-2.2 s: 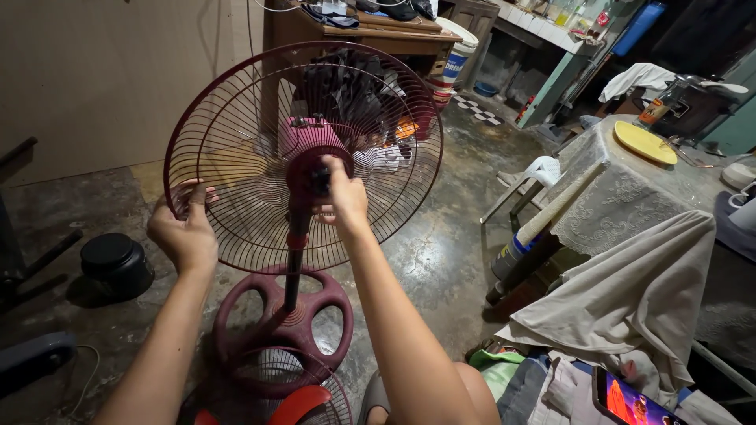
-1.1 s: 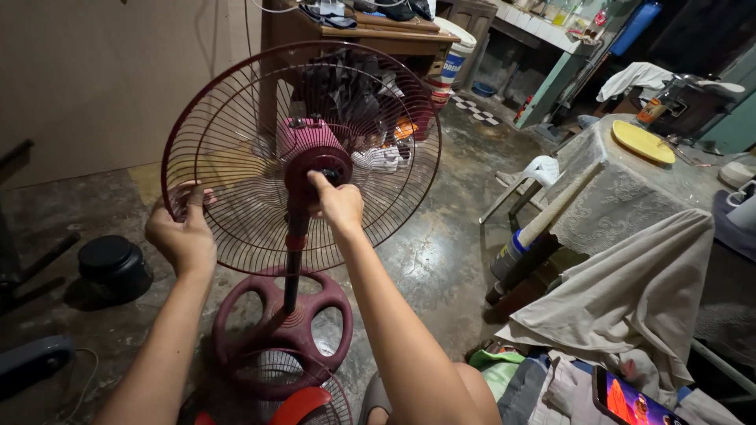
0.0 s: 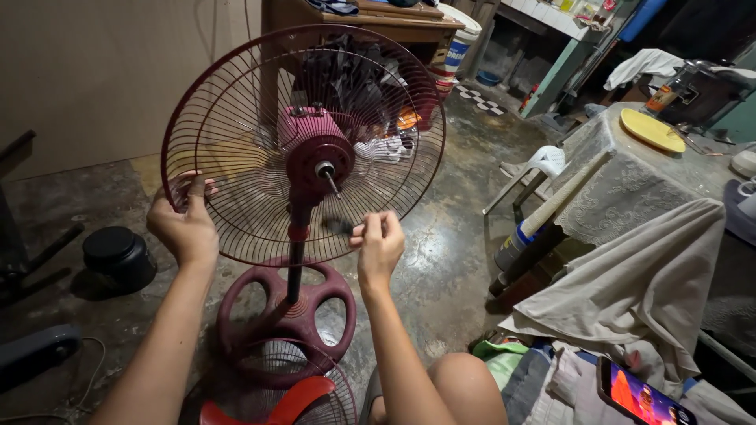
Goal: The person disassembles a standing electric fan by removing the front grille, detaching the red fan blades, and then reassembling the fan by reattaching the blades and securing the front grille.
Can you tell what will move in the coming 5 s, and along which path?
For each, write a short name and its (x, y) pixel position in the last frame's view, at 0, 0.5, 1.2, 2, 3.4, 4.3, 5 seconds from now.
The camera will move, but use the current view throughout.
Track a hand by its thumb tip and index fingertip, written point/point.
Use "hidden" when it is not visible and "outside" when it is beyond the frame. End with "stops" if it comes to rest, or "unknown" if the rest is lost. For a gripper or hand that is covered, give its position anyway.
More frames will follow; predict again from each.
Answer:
maroon rear fan grille: (311, 153) (328, 152) (330, 161) (274, 306) outside outside outside
black plastic grille lock nut: (343, 227) (329, 297) hidden hidden outside stops
left hand: (201, 177)/(196, 175) (211, 179)/(208, 177) (213, 186)/(213, 183) (119, 326)/(120, 315) outside/(172, 420) (181, 407)/(184, 369) (157, 420)/(155, 381)
right hand: (367, 206)/(360, 216) (359, 248)/(346, 255) (435, 167)/(436, 168) (409, 296)/(405, 296) (293, 385)/(293, 387) (279, 395)/(277, 369) (288, 387)/(287, 356)

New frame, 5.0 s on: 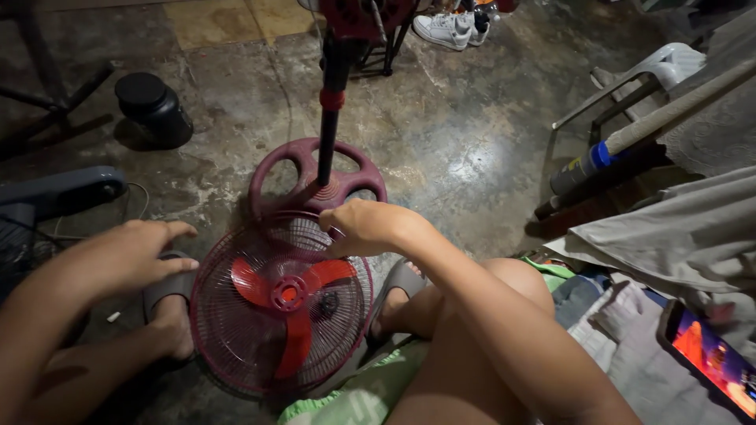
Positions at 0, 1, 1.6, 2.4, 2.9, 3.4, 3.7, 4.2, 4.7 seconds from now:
maroon rear fan grille: (285, 297) (297, 286) (299, 295) (300, 293) (377, 131) (414, 14) outside outside outside
black plastic grille lock nut: (327, 301) (337, 303) (369, 275) hidden hidden (578, 54) (574, 14) outside (557, 17)
left hand: (196, 268)/(192, 233) (226, 290)/(206, 267) (220, 302)/(204, 288) (207, 296)/(184, 287) (196, 138)/(193, 132) (254, 7)/(255, 6) outside outside outside
right hand: (326, 259)/(325, 229) (326, 303)/(349, 285) (376, 260)/(370, 264) (392, 259)/(393, 256) (544, 86)/(540, 87) (576, 10)/(570, 10) outside outside outside

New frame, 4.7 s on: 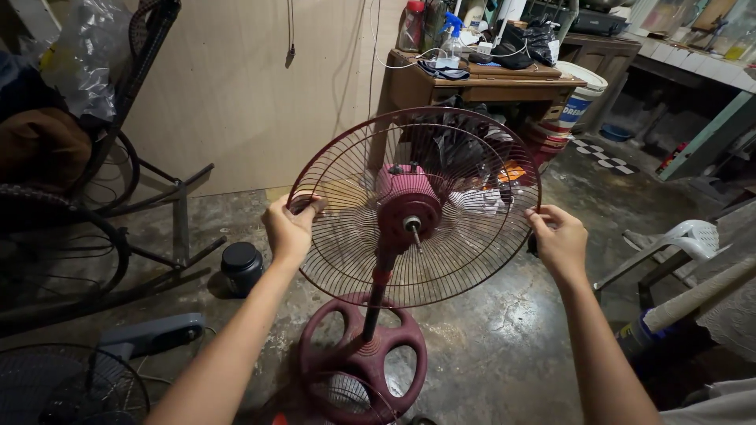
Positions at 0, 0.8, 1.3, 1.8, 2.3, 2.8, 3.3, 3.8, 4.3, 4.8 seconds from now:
maroon rear fan grille: (413, 213) (408, 211) (407, 211) (407, 210) (398, 209) (396, 207) (398, 208) (401, 206) stops
black plastic grille lock nut: (533, 244) (444, 258) (420, 251) (413, 244) (406, 228) (404, 223) (413, 223) (414, 222) (410, 226) (405, 226)
right hand: (534, 213)/(535, 212) (456, 239)/(443, 240) (403, 252)/(427, 238) (395, 242)/(426, 222) (393, 237)/(421, 212) (396, 234)/(417, 212) (404, 241)/(403, 212) (407, 239)/(405, 212) (395, 227)/(420, 221) (395, 236)/(417, 213)

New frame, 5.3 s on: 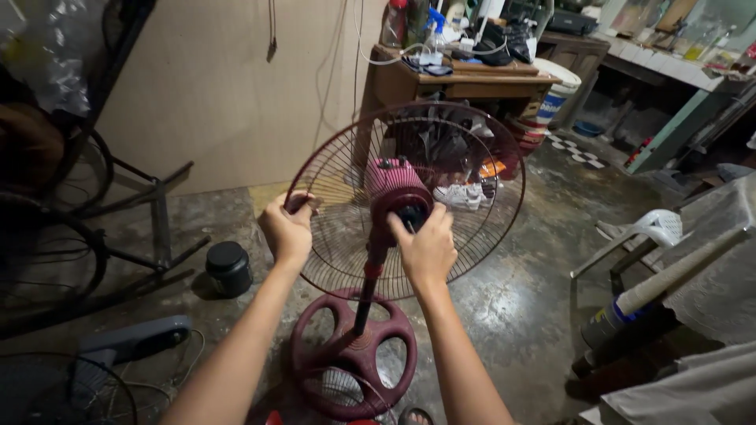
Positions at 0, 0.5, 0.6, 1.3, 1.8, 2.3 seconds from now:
maroon rear fan grille: (404, 205) (405, 204) (404, 204) (400, 205) (389, 204) (390, 205)
right hand: (395, 221)/(425, 207) (407, 207)/(429, 216) (397, 220)/(422, 205) (394, 222)/(418, 202) (397, 220)/(419, 202) (399, 208)/(422, 209)

